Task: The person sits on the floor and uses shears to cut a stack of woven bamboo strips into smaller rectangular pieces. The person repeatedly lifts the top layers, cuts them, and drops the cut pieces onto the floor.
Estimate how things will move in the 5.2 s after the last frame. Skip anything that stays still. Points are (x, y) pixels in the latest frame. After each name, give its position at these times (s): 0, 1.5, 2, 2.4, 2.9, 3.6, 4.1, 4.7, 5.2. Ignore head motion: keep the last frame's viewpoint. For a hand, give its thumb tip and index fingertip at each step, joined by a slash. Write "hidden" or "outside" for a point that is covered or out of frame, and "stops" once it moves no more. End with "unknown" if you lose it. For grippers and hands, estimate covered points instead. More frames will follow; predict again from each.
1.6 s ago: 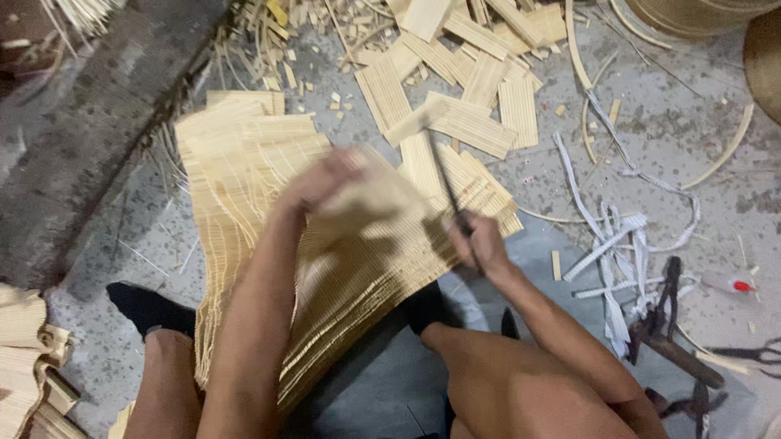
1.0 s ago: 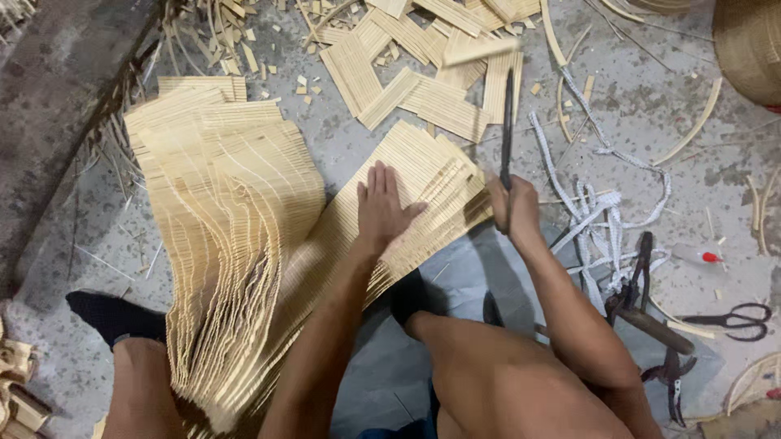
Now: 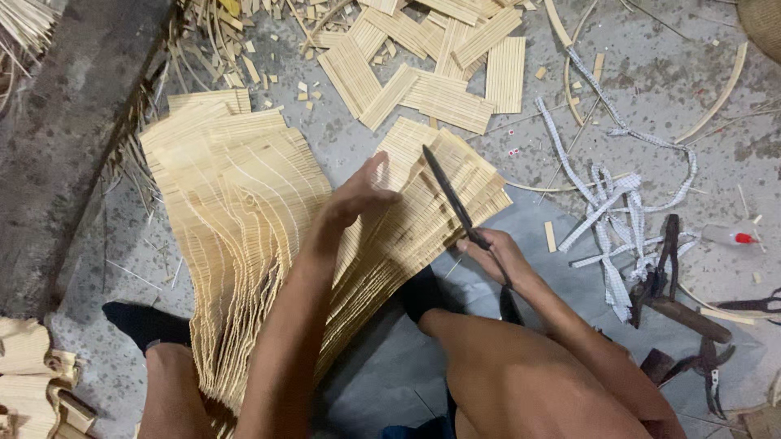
large black shears: (465, 219) (460, 246) (440, 238) (427, 229) (431, 228) (416, 212) (447, 199) (477, 176) (508, 187)
long woven bamboo sheet: (345, 250) (313, 240) (303, 250) (306, 246) (307, 246) (301, 250) (252, 237) stops
long woven bamboo sheet: hidden hidden hidden hidden hidden hidden hidden (308, 271) (345, 256)
left hand: (402, 199)/(382, 155) (349, 152)/(349, 139) (336, 153)/(341, 156) (346, 167)/(352, 168) (354, 175)/(360, 176) (369, 189)/(376, 180) (363, 216)/(356, 211) (380, 201)/(354, 169) (379, 188)/(381, 167)
right hand: (461, 245)/(467, 245) (465, 274)/(477, 265) (438, 262)/(442, 252) (428, 255)/(436, 250) (439, 247)/(442, 247) (420, 234)/(433, 234) (447, 216)/(464, 219) (476, 193)/(487, 194) (498, 217)/(506, 223)

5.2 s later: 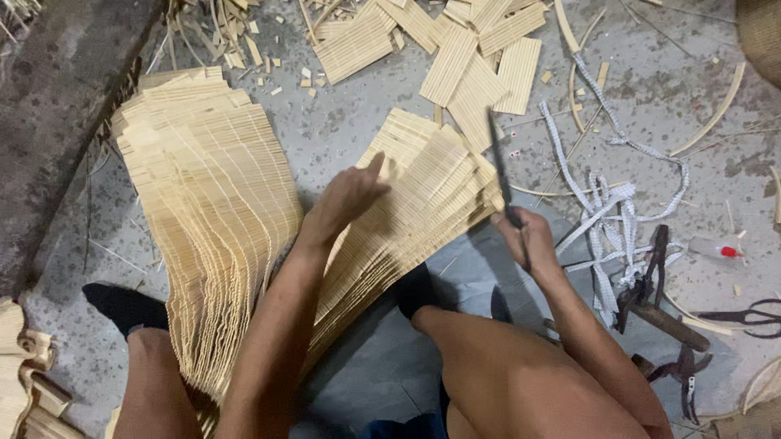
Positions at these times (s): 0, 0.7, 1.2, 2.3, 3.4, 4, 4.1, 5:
large black shears: (505, 189) (437, 237) (420, 225) (420, 230) (443, 143) (483, 205) (472, 219) (434, 236)
long woven bamboo sheet: (342, 250) (299, 230) (279, 240) (269, 242) (250, 234) (250, 234) hidden hidden
long woven bamboo sheet: hidden hidden hidden hidden (307, 278) (327, 260) (308, 240) (298, 249)
left hand: (380, 184)/(382, 162) (328, 146)/(336, 139) (328, 158)/(338, 157) (333, 181)/(345, 178) (400, 208)/(373, 181) (342, 145)/(342, 153) (317, 130)/(323, 138) (355, 171)/(361, 167)
right hand: (494, 218)/(501, 224) (440, 266)/(441, 255) (423, 257)/(421, 248) (427, 259)/(441, 266) (433, 155)/(450, 169) (475, 224)/(487, 226) (469, 245)/(471, 235) (437, 269)/(440, 258)

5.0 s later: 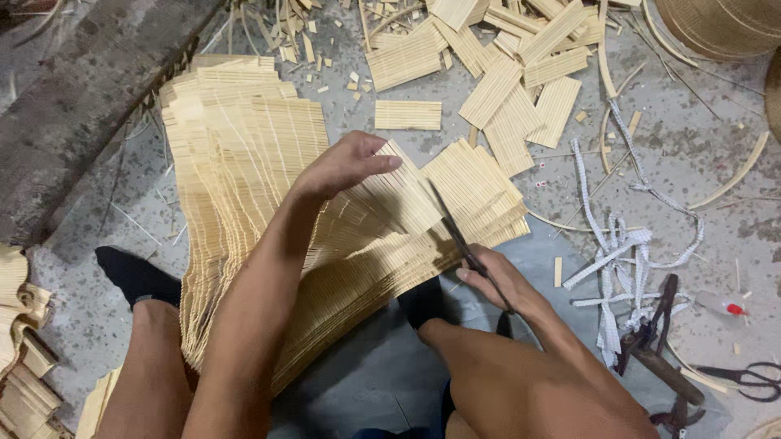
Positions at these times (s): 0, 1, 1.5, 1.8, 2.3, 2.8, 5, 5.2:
large black shears: (459, 239) (459, 242) (455, 243) (454, 239) (450, 236) (468, 215) (512, 173) (498, 190)
long woven bamboo sheet: (332, 232) (329, 233) (331, 232) (331, 230) (331, 235) (311, 207) (291, 223) (291, 223)
long woven bamboo sheet: hidden hidden hidden hidden hidden (367, 262) (367, 262) (396, 244)
small rectangular bamboo piece: hidden hidden hidden hidden hidden (406, 155) (452, 74) (452, 74)
left hand: (400, 164)/(403, 161) (396, 171)/(401, 166) (397, 172)/(398, 171) (400, 172)/(399, 170) (398, 179)/(396, 185) (308, 95)/(299, 76) (392, 147)/(398, 149) (411, 139)/(425, 146)
right hand: (458, 271)/(461, 261) (460, 274)/(473, 271) (456, 278)/(465, 273) (458, 272)/(468, 273) (450, 258)/(459, 260) (465, 232)/(479, 237) (467, 203)/(478, 206) (476, 210)/(494, 206)

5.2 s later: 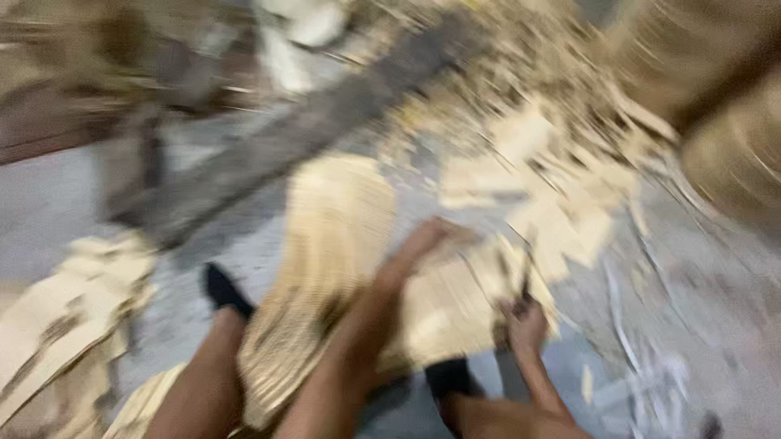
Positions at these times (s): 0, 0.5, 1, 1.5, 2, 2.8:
large black shears: (525, 287) (494, 326) (480, 306) (474, 305) (475, 315) (470, 299)
long woven bamboo sheet: (427, 305) (377, 269) (381, 268) (381, 272) (377, 275) (387, 281)
left hand: (453, 226)/(464, 235) (418, 209)/(423, 210) (416, 222)/(421, 225) (427, 237)/(431, 241) (432, 243)/(433, 245) (446, 263)/(442, 270)
right hand: (503, 300)/(520, 301) (489, 351)/(495, 347) (474, 328)/(469, 321) (472, 332)/(465, 326) (471, 335)/(478, 341) (474, 324)/(481, 327)

